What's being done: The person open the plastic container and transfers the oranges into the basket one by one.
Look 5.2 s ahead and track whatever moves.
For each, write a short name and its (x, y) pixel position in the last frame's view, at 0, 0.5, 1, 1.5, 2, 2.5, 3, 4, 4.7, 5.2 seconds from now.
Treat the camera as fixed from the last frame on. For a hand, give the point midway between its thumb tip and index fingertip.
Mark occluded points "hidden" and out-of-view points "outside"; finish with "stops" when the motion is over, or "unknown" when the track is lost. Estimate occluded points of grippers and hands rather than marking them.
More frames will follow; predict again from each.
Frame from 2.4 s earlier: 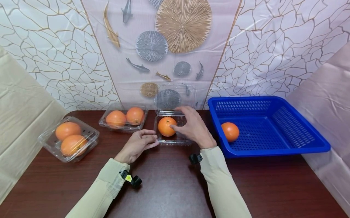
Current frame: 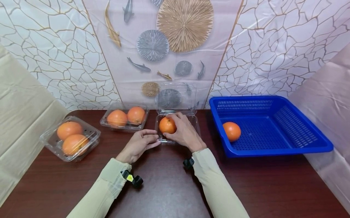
orange: (168, 126) (167, 126) (167, 126) (167, 127) (167, 127) (168, 126) (169, 124) (171, 117) (173, 115) (175, 114)
right hand: (169, 125) (168, 125) (168, 125) (168, 125) (168, 126) (169, 124) (170, 122) (172, 116) (174, 114) (176, 113)

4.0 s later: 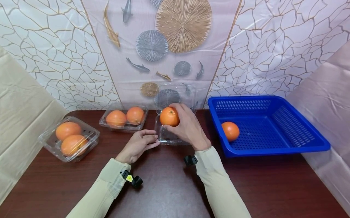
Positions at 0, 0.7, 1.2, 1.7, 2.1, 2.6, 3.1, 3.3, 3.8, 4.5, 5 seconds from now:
orange: (170, 117) (172, 115) (174, 114) (176, 113) (177, 112) (180, 110) (184, 108) (185, 108) (189, 107) (194, 105) (198, 104)
right hand: (171, 116) (173, 114) (175, 113) (176, 112) (178, 110) (181, 108) (184, 108) (186, 107) (190, 105) (195, 104) (199, 103)

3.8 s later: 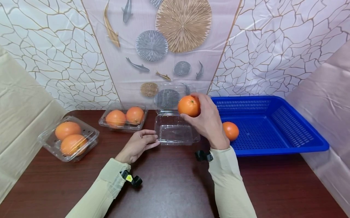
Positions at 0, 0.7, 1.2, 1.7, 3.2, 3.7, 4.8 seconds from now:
orange: (189, 107) (193, 105) (198, 104) (204, 104) (216, 104) (220, 105) (226, 108)
right hand: (189, 105) (194, 104) (199, 103) (204, 102) (217, 101) (221, 102) (229, 103)

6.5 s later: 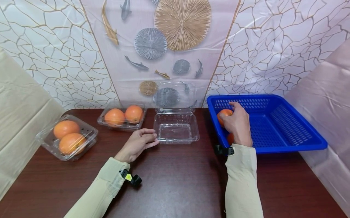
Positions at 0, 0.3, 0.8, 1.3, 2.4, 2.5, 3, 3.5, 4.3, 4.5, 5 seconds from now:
orange: (225, 117) (228, 114) (226, 113) hidden hidden hidden (233, 115) stops
clear plastic clamshell container: (176, 122) (176, 122) (178, 123) (183, 121) (190, 116) stops
left hand: (159, 133) (159, 133) (160, 133) (166, 132) (179, 122) (178, 121) (175, 121) (165, 121) (123, 109) (116, 105) (112, 107)
right hand: (229, 107) (228, 107) (226, 106) (218, 105) (216, 105) (217, 105) (215, 104) (201, 103) (163, 115) (156, 116) (145, 120)

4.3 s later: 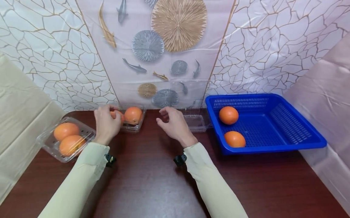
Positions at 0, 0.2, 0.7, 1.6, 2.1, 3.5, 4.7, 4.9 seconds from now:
clear plastic clamshell container with two oranges: (124, 118) (124, 118) (124, 118) (132, 120) (138, 123) (144, 123) stops
left hand: (121, 110) (115, 106) (111, 109) (119, 115) (126, 126) (131, 131) stops
right hand: (162, 116) (154, 117) (144, 121) (150, 127) (157, 128) (163, 128) (161, 127) (161, 126)

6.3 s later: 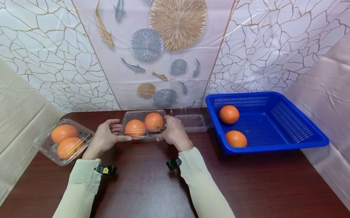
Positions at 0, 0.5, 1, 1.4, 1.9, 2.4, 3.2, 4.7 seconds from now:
right hand: (164, 127) (160, 126) (162, 122) (162, 122) (162, 122) (165, 121) (165, 116) (158, 119)

